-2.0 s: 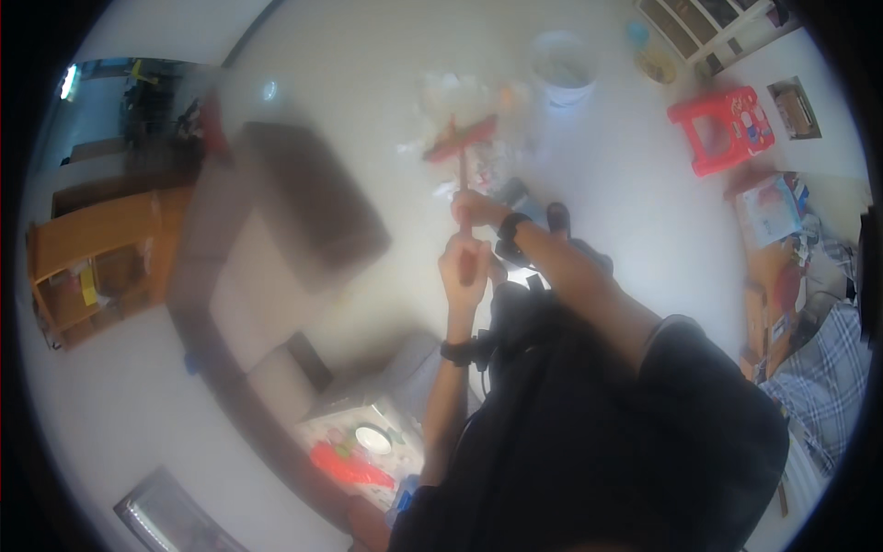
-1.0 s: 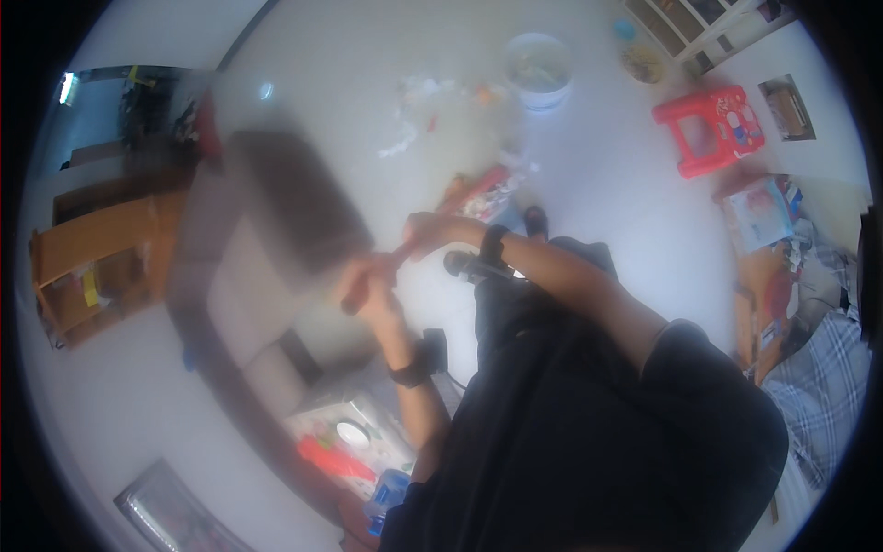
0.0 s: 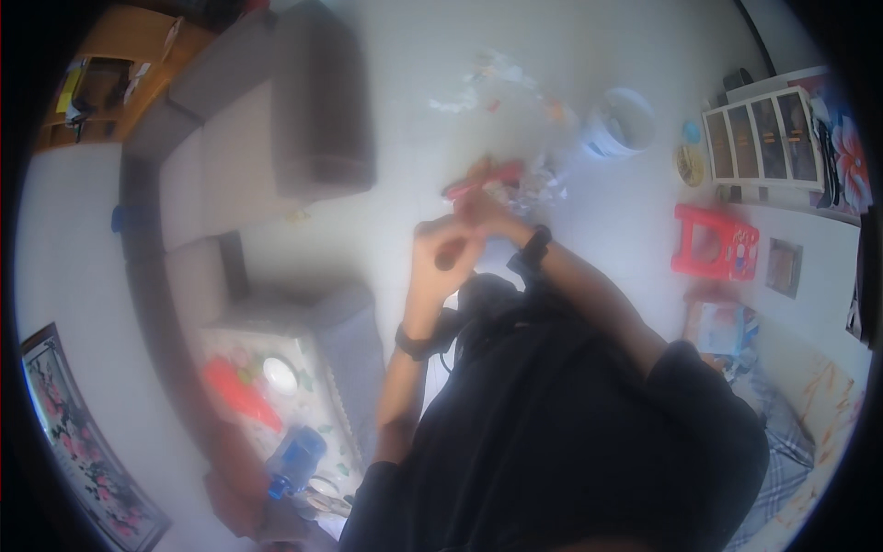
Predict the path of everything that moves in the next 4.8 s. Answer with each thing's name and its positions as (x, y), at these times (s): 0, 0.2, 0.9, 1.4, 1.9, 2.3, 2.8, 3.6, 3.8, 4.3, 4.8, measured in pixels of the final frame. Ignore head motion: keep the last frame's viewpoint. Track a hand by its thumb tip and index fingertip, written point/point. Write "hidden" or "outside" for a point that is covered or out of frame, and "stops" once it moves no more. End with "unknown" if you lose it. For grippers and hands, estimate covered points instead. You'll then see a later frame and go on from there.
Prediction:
red broom: (483, 182) (469, 167) (506, 185) (489, 192) (491, 203) (514, 193) (493, 211) (328, 229) (305, 239) (308, 194) (303, 183)
orange and silver snack wrapper: (477, 168) (471, 151) stops
clump of crumpled white paper scraps: (538, 188) (516, 179) hidden hidden hidden hidden (525, 214) (490, 207) stops
left hand: (482, 227)/(478, 236) (474, 217)/(464, 227) (537, 191)/(518, 201) (580, 180)/(568, 187) (474, 145)/(472, 169) (443, 159)/(437, 183) (386, 220)/(382, 244) (279, 288)/(272, 288) (237, 245)/(235, 248) (243, 181)/(237, 171) (349, 230)/(359, 227)
right hand: (454, 223)/(467, 218) (446, 210)/(439, 194) (482, 195)/(484, 190) (526, 212)/(525, 207) (470, 192)/(465, 185) (449, 185)/(447, 179) (423, 228)/(427, 215) (331, 258)/(327, 248) (300, 235)/(297, 225) (262, 172)/(265, 160) (421, 223)/(421, 221)

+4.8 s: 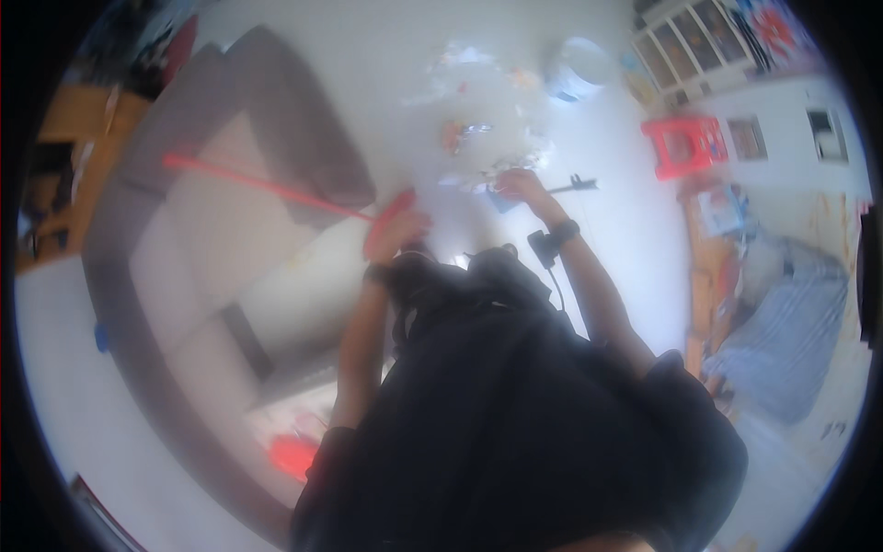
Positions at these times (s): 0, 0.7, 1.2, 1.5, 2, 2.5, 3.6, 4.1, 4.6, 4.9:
blue long-handled dustpan: (510, 197) (516, 187) (521, 211) (537, 190) (557, 152) (558, 97) (554, 69) (547, 72) (552, 80) (559, 76)
left hand: (417, 216)/(423, 212) (584, 215)/(586, 186) (582, 196)/(583, 169) (610, 170)/(610, 160) (625, 141)/(616, 136) (653, 107)/(648, 100) (666, 46)/(656, 44) (668, 39)/(658, 39) (680, 48)/(669, 47) (682, 44)/(673, 45)
right hand: (505, 175)/(499, 176) (565, 194)/(568, 176) (596, 171)/(602, 163) (631, 150)/(641, 147) (695, 129)/(708, 135) (728, 109)/(731, 101) (709, 31)/(714, 36) (706, 19)/(708, 13) (705, 34)/(706, 28) (709, 32)/(709, 29)

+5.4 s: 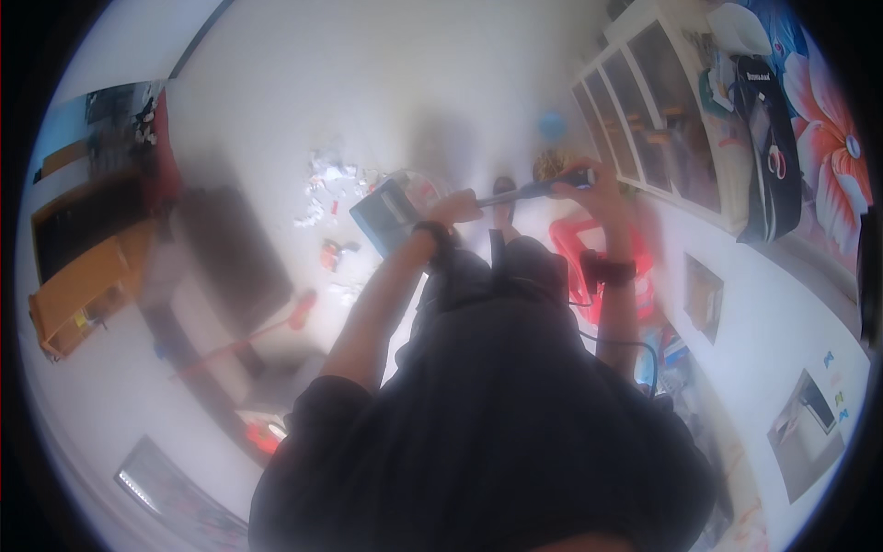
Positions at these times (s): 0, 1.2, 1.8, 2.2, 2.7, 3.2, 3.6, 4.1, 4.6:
blue long-handled dustpan: (389, 218) (404, 268) (425, 290) (437, 296) (442, 267) (440, 254) (443, 265) (441, 271) (435, 270)
left hand: (479, 207)/(470, 203) (390, 320)/(386, 311) (409, 357)/(404, 345) (415, 328)/(401, 324) (428, 317)/(416, 319) (421, 334)/(409, 322) (415, 343)/(407, 328) (422, 341)/(413, 327) (428, 389)/(422, 378)
right hand: (561, 183)/(569, 170) (341, 397)/(328, 397) (357, 441)/(350, 443) (386, 376)/(383, 383) (411, 354)/(405, 361) (423, 329)/(418, 333) (417, 338)/(413, 341) (422, 336)/(415, 343) (383, 332)/(374, 332)

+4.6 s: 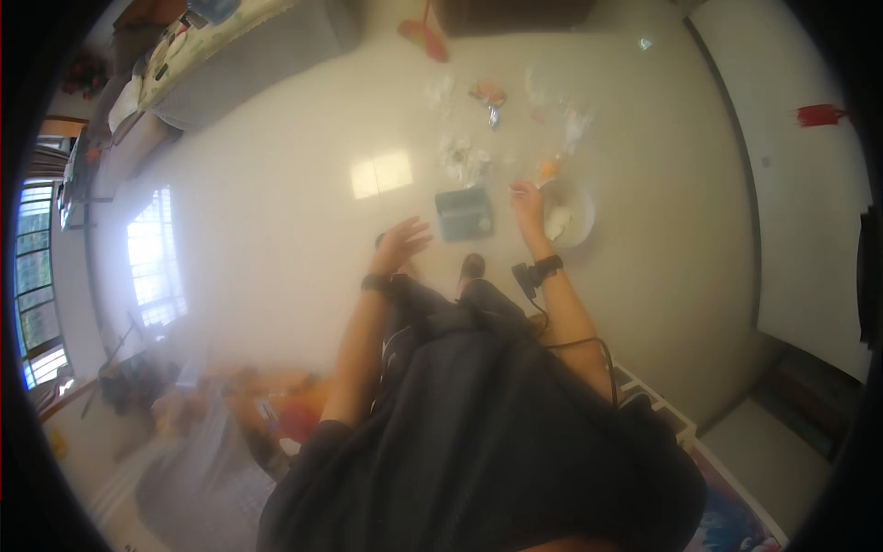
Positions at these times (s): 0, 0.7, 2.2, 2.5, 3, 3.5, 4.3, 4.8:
red broom: (425, 33) (425, 33) (425, 33) (425, 33) outside (418, 16) (424, 46) (438, 25)
left hand: (407, 226)/(415, 216) (295, 190)/(307, 180) (362, 15)/(369, 18) outside outside outside (430, 39)/(430, 42) (428, 23)/(436, 22)
right hand: (508, 190)/(505, 179) (375, 140)/(372, 134) outside outside outside outside outside outside

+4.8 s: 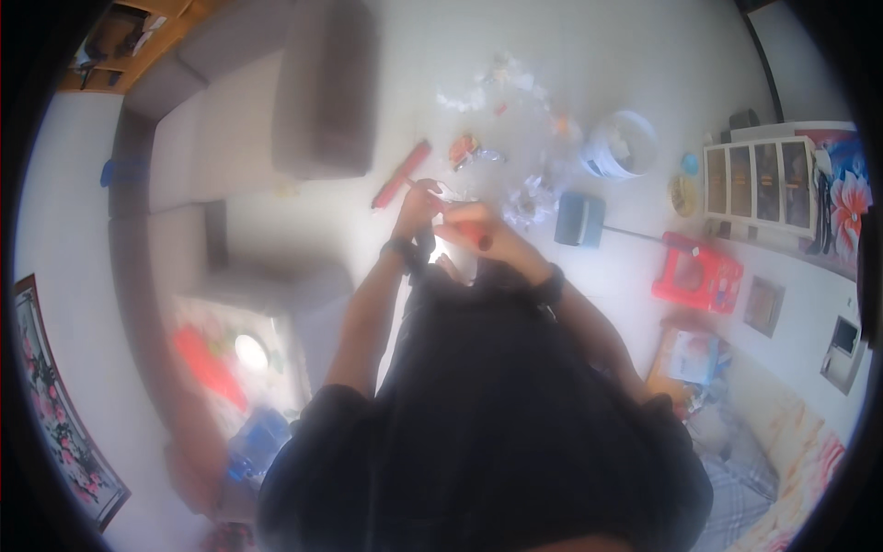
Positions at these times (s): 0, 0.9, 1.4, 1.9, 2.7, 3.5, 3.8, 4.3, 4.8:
red broom: (410, 181) (407, 172) (408, 178) (455, 204) (426, 252) (531, 233) (576, 224) (583, 175) (551, 215)
orange and silver snack wrapper: (469, 150) (469, 150) (469, 150) (474, 147) (501, 171) stops
clump of crumpled white paper scraps: (530, 201) (530, 201) (530, 201) (530, 201) (530, 201) (550, 210) (611, 220) (622, 215) (609, 223)
left hand: (433, 198)/(436, 189) (424, 194)/(424, 190) (445, 196)/(442, 191) (507, 233)/(502, 225) (465, 289)/(455, 282) (589, 255)/(575, 249) (633, 272)/(629, 262) (618, 215)/(616, 211) (580, 258)/(580, 256)
right hand: (437, 233)/(459, 234) (413, 192)/(433, 192) (449, 208)/(472, 210) (537, 284)/(548, 284) (480, 391)/(481, 383) (671, 308)/(675, 302) (694, 323)/(703, 316) (652, 283)/(659, 282) (630, 334)/(634, 328)

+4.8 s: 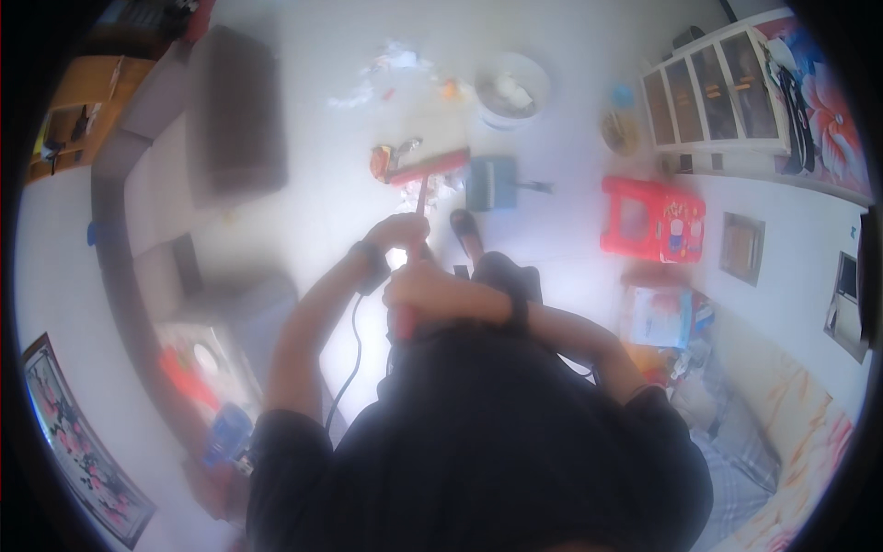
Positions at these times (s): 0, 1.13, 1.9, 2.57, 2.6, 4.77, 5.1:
red broom: (424, 190) (315, 300) (430, 260) (527, 224) (524, 226) (444, 290) (441, 291)
clump of crumpled white paper scraps: (439, 186) (314, 290) (454, 232) (533, 197) (530, 199) hidden hidden
left hand: (431, 229)/(432, 228) (364, 291)/(364, 289) (455, 251)/(456, 249) (521, 225)/(519, 219) (520, 221)/(517, 215) (496, 275)/(497, 265) (487, 259)/(488, 256)
right hand: (413, 307)/(415, 300) (339, 369)/(347, 360) (493, 321)/(501, 313) (598, 296)/(622, 273) (598, 293)/(622, 271) (517, 356)/(531, 343) (503, 373)/(521, 361)

